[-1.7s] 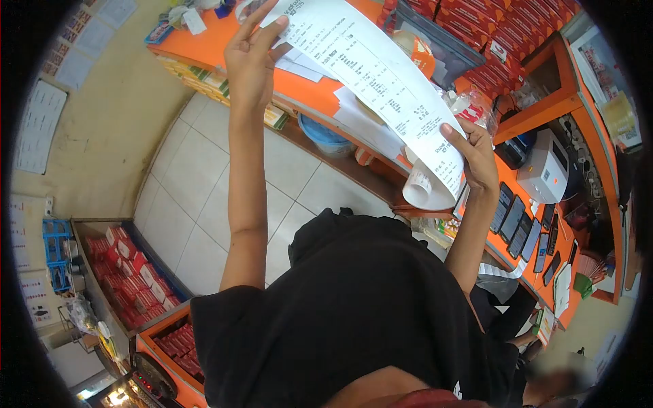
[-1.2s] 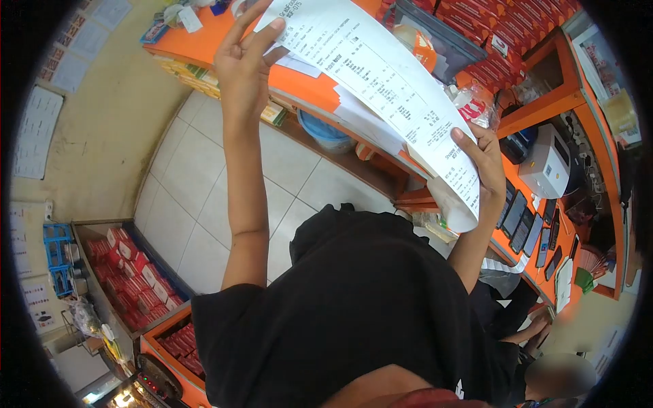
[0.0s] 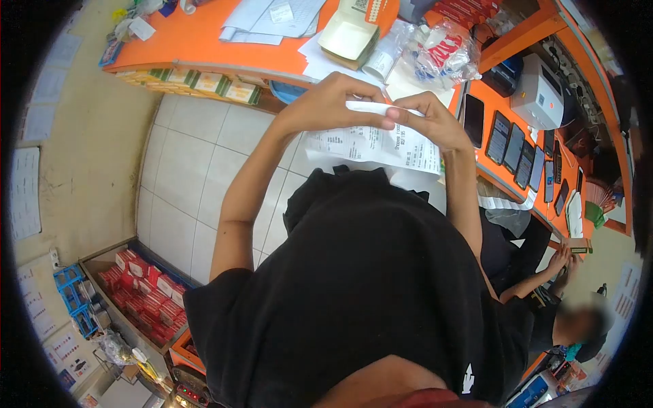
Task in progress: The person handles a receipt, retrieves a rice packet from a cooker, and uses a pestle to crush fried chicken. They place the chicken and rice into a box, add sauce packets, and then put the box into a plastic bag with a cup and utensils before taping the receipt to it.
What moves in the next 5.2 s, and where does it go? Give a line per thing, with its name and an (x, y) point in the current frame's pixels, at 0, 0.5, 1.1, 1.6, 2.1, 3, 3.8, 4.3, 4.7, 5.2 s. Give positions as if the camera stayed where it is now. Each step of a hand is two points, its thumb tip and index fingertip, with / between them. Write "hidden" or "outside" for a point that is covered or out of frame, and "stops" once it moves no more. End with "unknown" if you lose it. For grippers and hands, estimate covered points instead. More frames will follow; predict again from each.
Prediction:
white printed receipts: (373, 138) (382, 149) (419, 155) (403, 98) (339, 98) (382, 89) (343, 80) (340, 83) (336, 88) (325, 92)
left hand: (387, 125)/(376, 115) (375, 163)/(373, 147) (370, 161)/(378, 138) (363, 115)/(361, 108) (288, 60)/(272, 27) (371, 60)/(374, 65) outside (265, 2)/outside (245, 13)/outside (228, 28)/(245, 12)
right hand: (386, 115)/(381, 120) (387, 162)/(390, 154) (400, 158)/(402, 146) (405, 87)/(403, 88) (360, 117)/(357, 107) (397, 45)/(405, 49) (378, 128)/(371, 117) (391, 124)/(385, 107) (396, 124)/(391, 108) (394, 125)/(392, 106)

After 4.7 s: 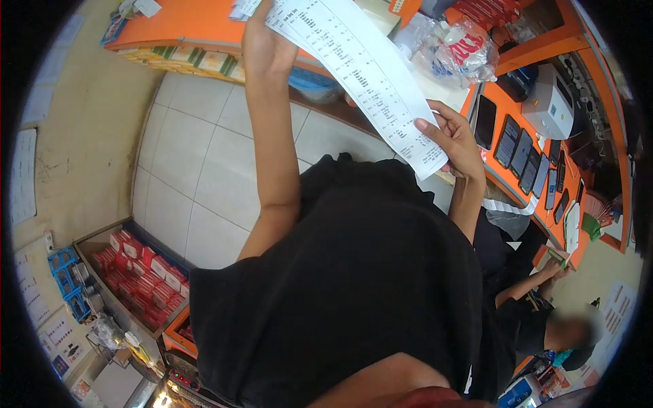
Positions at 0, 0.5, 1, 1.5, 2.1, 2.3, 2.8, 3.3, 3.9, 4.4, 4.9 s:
white printed receipts: (362, 76) (349, 80) (345, 79) (303, 83) (216, 153) (165, 181) (124, 237) (111, 271) (163, 344) (180, 372) (232, 382)
left hand: outside (249, 2)/outside (240, 14)/(247, 1) (203, 80)/(208, 64) (163, 177)/(172, 161) (141, 192)/(151, 176) (108, 269)/(114, 243) (108, 293)/(112, 289) (171, 366)/(166, 358) (182, 384)/(189, 384) (236, 388)/(239, 383)
right hand: (419, 121)/(414, 103) (418, 121)/(415, 102) (425, 118)/(422, 98) (415, 81)/(409, 69) (290, 106)/(279, 93) (178, 143)/(167, 127) (116, 228)/(117, 223) (106, 268)/(111, 269) (158, 332)/(165, 328) (174, 365)/(180, 361) (217, 377)/(225, 373)

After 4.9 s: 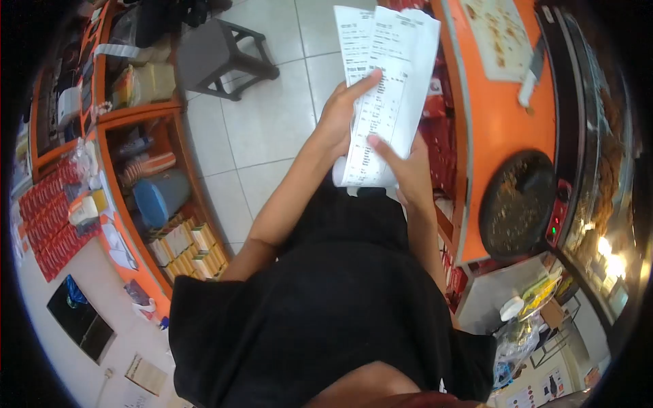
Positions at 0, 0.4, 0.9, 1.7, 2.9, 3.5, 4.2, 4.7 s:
white printed receipts: (383, 94) (331, 37) (361, 55) (363, 56) (365, 63) hidden hidden hidden
red takeaway box with rooster logo: hidden (416, 62) (416, 62) (416, 62) (425, 45) (334, 69) (370, 68) (415, 70)
red takeaway box with rooster logo: hidden hidden hidden hidden hidden (418, 62) (517, 108) (511, 270)
left hand: (379, 75)/(390, 75) outside (364, 27)/(366, 32) (362, 26)/(365, 29) (369, 58)/(363, 53) (329, 68)/(332, 75) (358, 70)/(354, 68) (398, 45)/(405, 60)
right hand: (379, 136)/(380, 120) (331, 77)/(332, 74) (355, 74)/(354, 76) (370, 77)/(372, 77) (411, 52)/(414, 49) (404, 56)/(407, 54) (527, 129)/(538, 131) (505, 277)/(515, 285)

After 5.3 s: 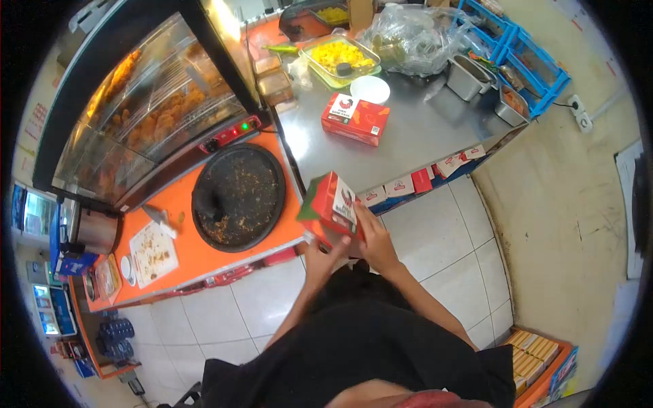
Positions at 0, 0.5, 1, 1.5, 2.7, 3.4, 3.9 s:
white printed receipts: hidden hidden hidden (267, 175) (360, 179) (449, 134) (458, 154)
red takeaway box with rooster logo: (331, 209) (326, 149) (302, 132) (291, 135) stops
red takeaway box with rooster logo: (355, 118) (355, 118) (355, 118) (362, 103) (377, 126) stops
orange and white takeaway box: hidden hidden hidden hidden hidden (458, 11) (478, 139)
left hand: (339, 236)/(327, 233) (321, 171)/(308, 166) (279, 153)/(289, 156) (296, 157)/(272, 171) (360, 179)/(346, 182) (458, 139)/(447, 137) (482, 160)/(463, 158)
right hand: (355, 235)/(359, 202) (350, 139)/(341, 108) (361, 91)/(353, 88) (376, 130)/(368, 90) (474, 28)/(475, 30) (468, 11)/(466, 9) (484, 95)/(480, 98)

